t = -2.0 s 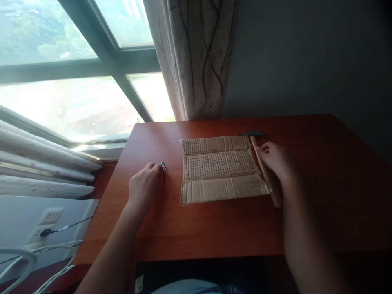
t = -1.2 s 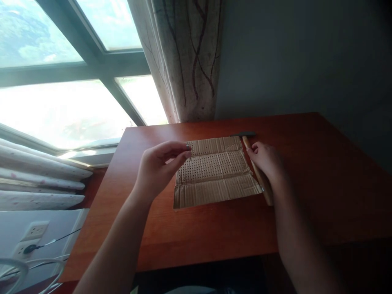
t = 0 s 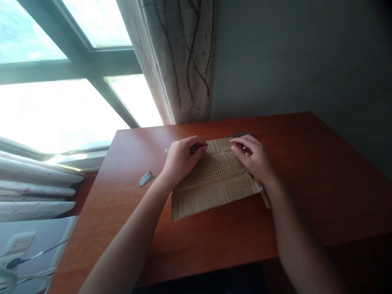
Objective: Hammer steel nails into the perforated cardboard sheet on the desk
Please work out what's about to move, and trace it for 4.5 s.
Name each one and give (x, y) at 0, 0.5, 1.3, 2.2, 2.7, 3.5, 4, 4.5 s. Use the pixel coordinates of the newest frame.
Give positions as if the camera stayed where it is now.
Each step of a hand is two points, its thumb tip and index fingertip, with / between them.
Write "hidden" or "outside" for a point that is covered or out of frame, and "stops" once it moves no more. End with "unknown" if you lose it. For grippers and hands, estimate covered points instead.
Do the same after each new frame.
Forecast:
steel nail: (206, 148) (201, 145) (198, 149) stops
left hand: (204, 147)/(206, 147) (200, 145)/(201, 145) (197, 149)/(199, 149) stops
right hand: (234, 147)/(230, 144) (230, 149)/(231, 139) (227, 152)/(228, 144) (227, 152)/(228, 143) (227, 152)/(228, 142) (228, 153)/(228, 142) (227, 153)/(228, 142) (245, 149)/(252, 147)

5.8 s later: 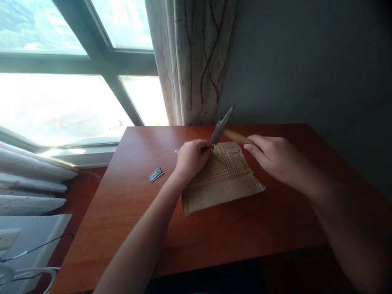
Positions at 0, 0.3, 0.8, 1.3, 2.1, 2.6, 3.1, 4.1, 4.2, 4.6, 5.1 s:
wooden-handled hammer: (247, 142) (246, 143) (251, 141) (248, 143) (250, 144) (252, 145) (247, 147) (246, 146) (243, 148) (242, 150) (301, 131)
left hand: (210, 150)/(213, 149) (210, 150)/(213, 150) (210, 150)/(213, 150) (210, 151)/(213, 150) (206, 152)/(209, 150) (211, 169)/(211, 163) stops
right hand: (247, 145)/(250, 153) (245, 147)/(247, 154) (249, 145)/(250, 152) (247, 147)/(246, 152) (248, 149)/(250, 154) (250, 150)/(252, 156) (248, 151)/(246, 155) (244, 151)/(244, 154) (242, 153)/(243, 156) (242, 155)/(241, 158) (280, 121)/(282, 138)

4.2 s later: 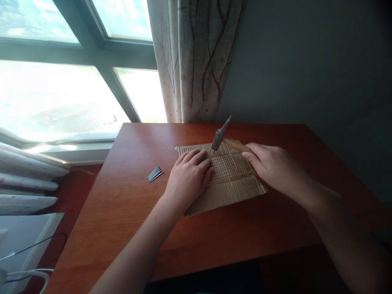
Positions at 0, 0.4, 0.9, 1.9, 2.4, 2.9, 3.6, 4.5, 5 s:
wooden-handled hammer: (246, 149) (246, 151) (310, 132) (299, 136) (295, 136) (298, 137) stops
steel nail: hidden hidden hidden hidden hidden hidden (156, 173) (212, 147) (212, 147)
left hand: (212, 169)/(213, 164) (212, 169)/(213, 163) (212, 168)/(213, 162) (212, 169)/(213, 162) (192, 153)/(195, 142) (161, 174)/(159, 175) (157, 177)/(155, 180) (212, 151)/(209, 149) (212, 148)/(212, 147)
right hand: (246, 153)/(246, 157) (246, 155)/(245, 159) (289, 121)/(289, 139) (283, 128)/(279, 146) (277, 130)/(277, 149) (281, 129)/(281, 149) stops

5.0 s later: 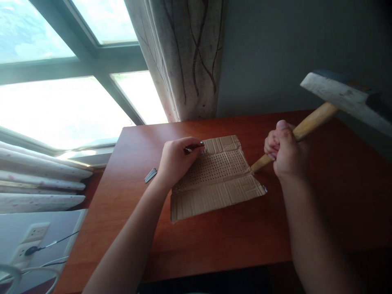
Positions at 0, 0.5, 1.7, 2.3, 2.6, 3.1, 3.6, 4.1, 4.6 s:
wooden-handled hammer: (302, 130) (302, 130) (255, 138) (234, 142) (238, 138) (235, 142) (241, 143) (235, 143) (232, 146)
left hand: (201, 148)/(203, 146) (201, 147)/(202, 147) (201, 149)/(203, 149) (201, 149)/(204, 149) (202, 149)/(205, 149) (201, 151)/(205, 152) (201, 160)/(204, 155) (202, 168)/(204, 159) unknown
right hand: (278, 121)/(281, 145) (279, 121)/(282, 146) (241, 141)/(254, 150) (227, 145)/(247, 155) (226, 144)/(248, 153) (227, 148)/(246, 158) (232, 149)/(250, 160) (228, 149)/(244, 160) (225, 150)/(240, 160)

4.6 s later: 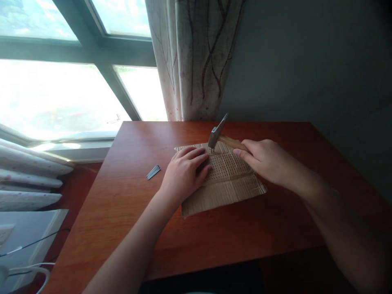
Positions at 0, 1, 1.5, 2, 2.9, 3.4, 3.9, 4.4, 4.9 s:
wooden-handled hammer: (242, 147) (276, 138) (297, 133) (300, 138) (302, 142) (303, 142) (304, 143) stops
steel nail: hidden hidden hidden hidden hidden hidden (156, 171) (162, 174) (202, 146)

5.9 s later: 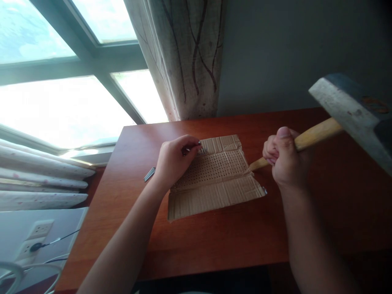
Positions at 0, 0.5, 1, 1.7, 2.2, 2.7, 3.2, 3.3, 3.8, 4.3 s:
wooden-handled hammer: (309, 138) (309, 138) (308, 138) (252, 141) (236, 136) (232, 143) (231, 144) (233, 143) (239, 144) (230, 145)
left hand: (199, 147)/(199, 147) (198, 147)/(199, 147) (198, 148)/(199, 148) (197, 148)/(200, 148) (198, 149)/(202, 148) (198, 149)/(202, 148) (199, 151)/(202, 150) (199, 151)/(202, 150) (195, 164)/(199, 162) (196, 166)/(199, 165)
right hand: (282, 130)/(283, 156) (282, 129)/(283, 156) (282, 130)/(282, 156) (235, 143)/(250, 152) (225, 144)/(243, 152) (224, 148)/(240, 156) (223, 149)/(239, 158) (224, 149)/(241, 158) (231, 149)/(248, 159) (222, 149)/(236, 158)

